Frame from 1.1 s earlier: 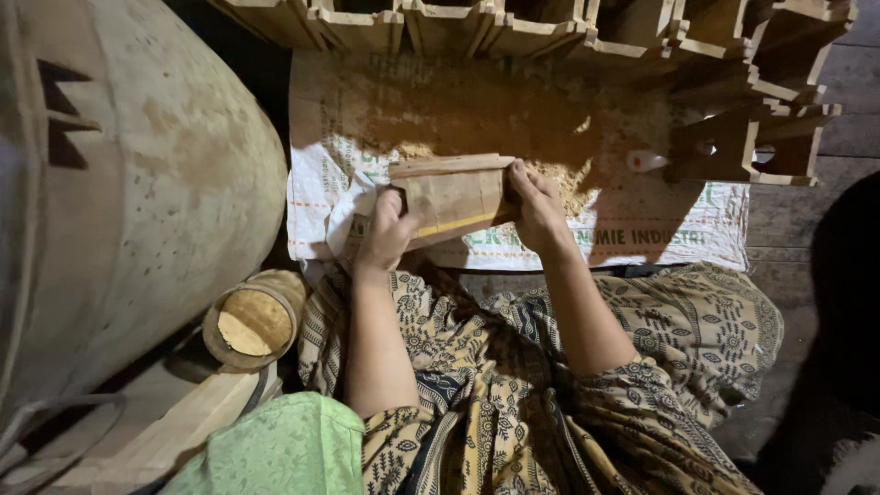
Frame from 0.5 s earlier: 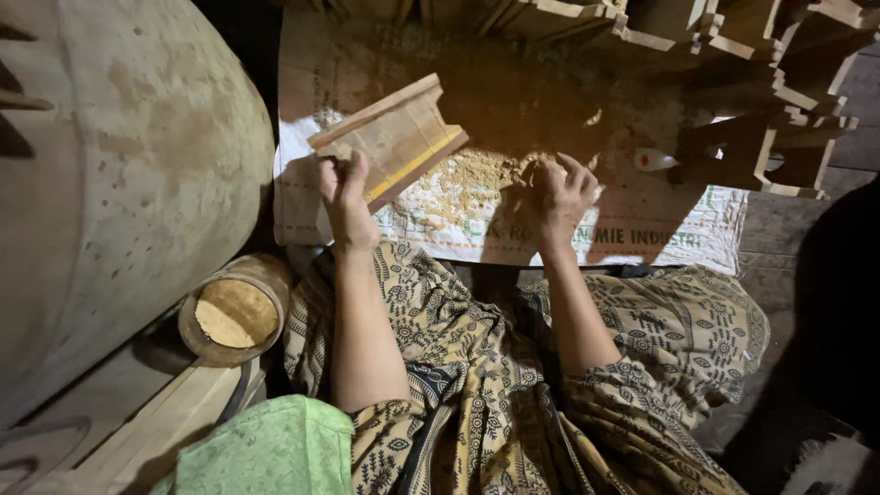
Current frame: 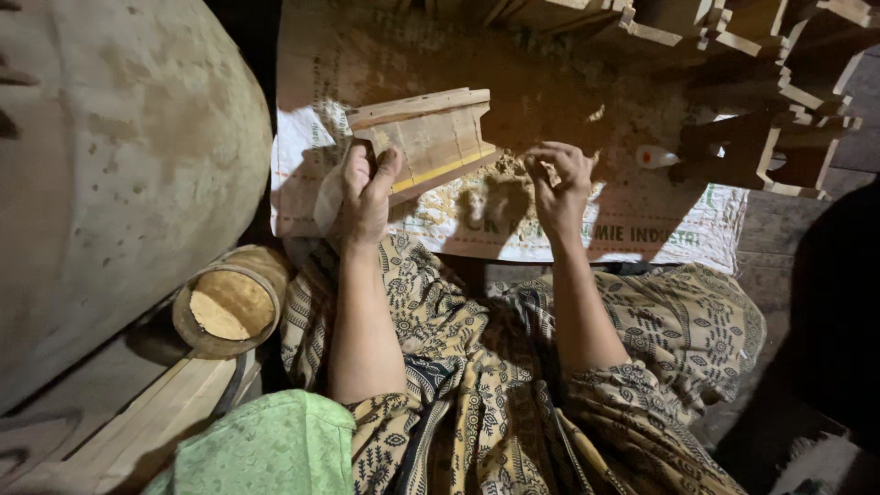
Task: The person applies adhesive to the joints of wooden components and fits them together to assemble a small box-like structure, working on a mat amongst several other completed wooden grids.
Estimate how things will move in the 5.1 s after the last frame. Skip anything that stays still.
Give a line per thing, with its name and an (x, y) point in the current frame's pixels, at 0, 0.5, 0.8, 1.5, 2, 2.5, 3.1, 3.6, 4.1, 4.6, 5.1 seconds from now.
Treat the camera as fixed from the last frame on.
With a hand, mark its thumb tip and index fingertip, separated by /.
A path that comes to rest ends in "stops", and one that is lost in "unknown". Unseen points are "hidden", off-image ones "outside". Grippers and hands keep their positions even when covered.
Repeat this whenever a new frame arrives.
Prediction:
small wooden box frame with yellow stripe: (424, 143) (439, 154) (440, 152) (443, 146) (448, 147) (440, 140) (438, 139) (442, 140) (437, 139) (438, 139) (429, 130)
left hand: (397, 149)/(389, 155) (418, 154)/(406, 170) (416, 156)/(407, 169) (421, 157)/(411, 170) (430, 160)/(422, 171) (417, 152)/(409, 173) (411, 153)/(405, 168) (416, 156)/(413, 156) (408, 152)/(406, 160) (412, 151)/(409, 156) (400, 149)/(400, 134)
right hand: (529, 159)/(531, 158) (491, 181)/(509, 158) (508, 175)/(510, 165) (500, 177)/(509, 159) (506, 173)/(513, 162) (501, 182)/(503, 157) (514, 183)/(504, 157) (511, 175)/(495, 153) (535, 170)/(512, 152) (500, 181)/(468, 161) (559, 174)/(556, 166)

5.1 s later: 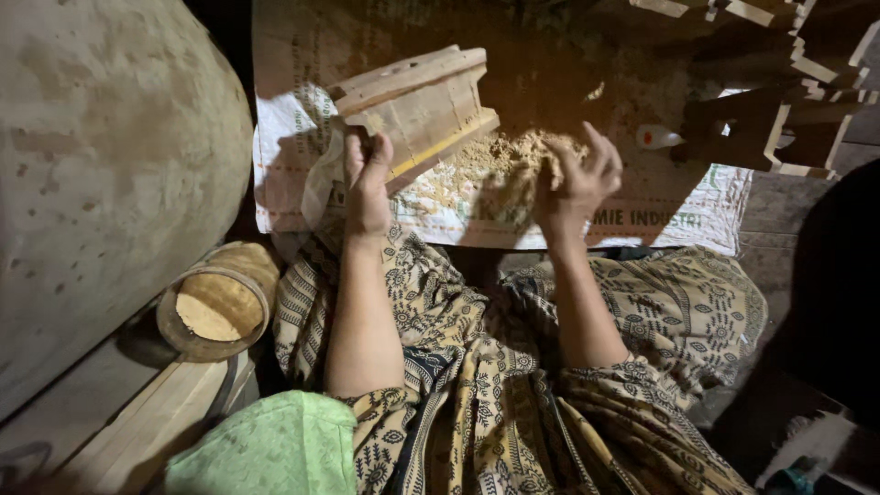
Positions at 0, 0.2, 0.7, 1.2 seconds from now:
small wooden box frame with yellow stripe: (415, 115) (416, 115) (432, 123) (429, 120)
right hand: (555, 156)/(552, 148) (550, 159)/(549, 158) (508, 142)/(518, 154) (449, 181)/(459, 149)

